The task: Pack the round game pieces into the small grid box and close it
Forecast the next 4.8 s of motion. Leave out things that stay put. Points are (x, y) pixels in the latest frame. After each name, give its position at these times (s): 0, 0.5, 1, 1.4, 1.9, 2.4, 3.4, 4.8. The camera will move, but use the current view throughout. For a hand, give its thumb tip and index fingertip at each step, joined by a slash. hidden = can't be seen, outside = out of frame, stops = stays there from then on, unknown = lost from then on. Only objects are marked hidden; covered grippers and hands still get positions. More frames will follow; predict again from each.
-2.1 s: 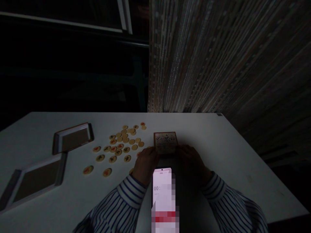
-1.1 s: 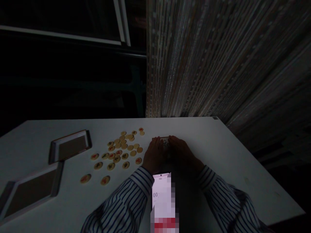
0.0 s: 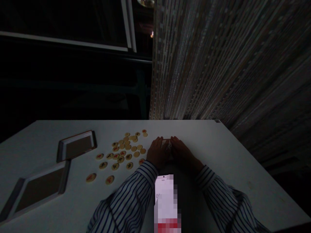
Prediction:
left hand: (168, 150)/(168, 141) (168, 151)/(167, 142) (165, 156)/(163, 146) (159, 163)/(162, 158) (157, 168)/(162, 163) (158, 167)/(162, 161) (166, 159)/(167, 156) (161, 147)/(165, 144)
right hand: (173, 149)/(170, 140) (175, 152)/(173, 143) (175, 153)/(173, 145) (179, 161)/(176, 152) (183, 162)/(176, 155) (182, 162)/(177, 155) (182, 161)/(178, 153) (180, 149)/(176, 146)

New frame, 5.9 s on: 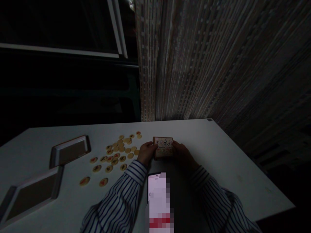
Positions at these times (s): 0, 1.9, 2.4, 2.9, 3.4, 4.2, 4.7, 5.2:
closed printed chess box: (163, 147) (165, 148) (166, 147) (168, 145) (173, 141) (194, 133) (197, 135) (197, 135)
right hand: (173, 147)/(168, 143) (177, 144)/(171, 144) (178, 143)/(172, 143) (179, 142)/(175, 141) (184, 139)/(182, 137) (204, 131)/(203, 130) stops

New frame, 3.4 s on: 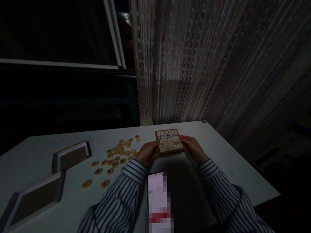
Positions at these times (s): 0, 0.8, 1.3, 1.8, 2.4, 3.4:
closed printed chess box: (169, 141) (188, 134) (192, 135) stops
left hand: (161, 140)/(165, 142) (182, 133)/(177, 133) (186, 135)/(184, 135) (187, 137)/(187, 137) (189, 137)/(184, 132) (191, 144)/(186, 133)
right hand: (179, 138)/(177, 138) (198, 131)/(196, 131) (199, 133)/(199, 133) (199, 134)/(198, 134) (198, 134)/(197, 135) (197, 138)/(195, 132)

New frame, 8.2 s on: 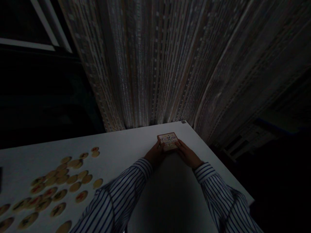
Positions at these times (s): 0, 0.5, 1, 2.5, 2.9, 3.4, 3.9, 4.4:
left hand: (165, 153)/(168, 144) (165, 152)/(170, 146) (163, 156)/(166, 144) (91, 181)/(96, 176) (51, 211)/(62, 200) (31, 232)/(41, 221) outside/(46, 223) outside
right hand: (178, 152)/(175, 142) (178, 152)/(174, 142) (178, 153)/(176, 142) (138, 181)/(134, 163) (120, 191)/(117, 172) (113, 195)/(110, 181) (112, 196)/(109, 183) (92, 204)/(88, 192)

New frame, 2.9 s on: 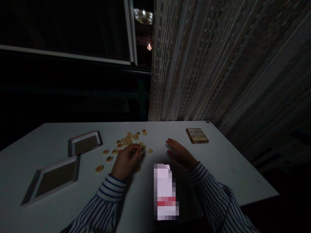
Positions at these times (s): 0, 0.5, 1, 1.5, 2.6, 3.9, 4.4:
left hand: (141, 149)/(141, 148) (130, 159)/(130, 157) (131, 161)/(131, 160) (122, 163)/(124, 159) (7, 204)/(10, 201) (28, 203)/(31, 192) (18, 205)/(22, 194)
right hand: (169, 153)/(166, 142) (162, 156)/(159, 148) (161, 158)/(158, 150) (153, 157)/(149, 151) (102, 169)/(104, 171) (75, 171)/(82, 174) (72, 172)/(75, 176)

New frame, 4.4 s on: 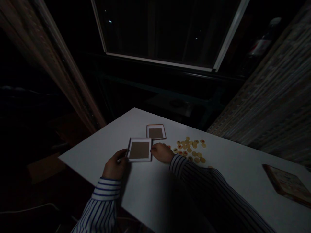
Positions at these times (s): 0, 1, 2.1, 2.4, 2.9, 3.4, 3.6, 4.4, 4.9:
white open box tray: (139, 150) (170, 143) (209, 151) (218, 155) (231, 161) (233, 164) (233, 165) (232, 169) (232, 171)
left hand: (127, 157)/(127, 150) (158, 152)/(156, 144) (196, 157)/(193, 148) (204, 160)/(201, 151) (216, 167)/(215, 158) (219, 171)/(217, 162) (219, 172)/(218, 164) (217, 176)/(218, 170) (217, 178)/(218, 173)
right hand: (152, 151)/(151, 154) (184, 150)/(179, 145) (226, 161)/(220, 154) (236, 167)/(230, 160) (248, 178)/(243, 166) (249, 180)/(245, 169) (250, 181)/(245, 170) (250, 181)/(243, 174) (249, 183)/(242, 177)

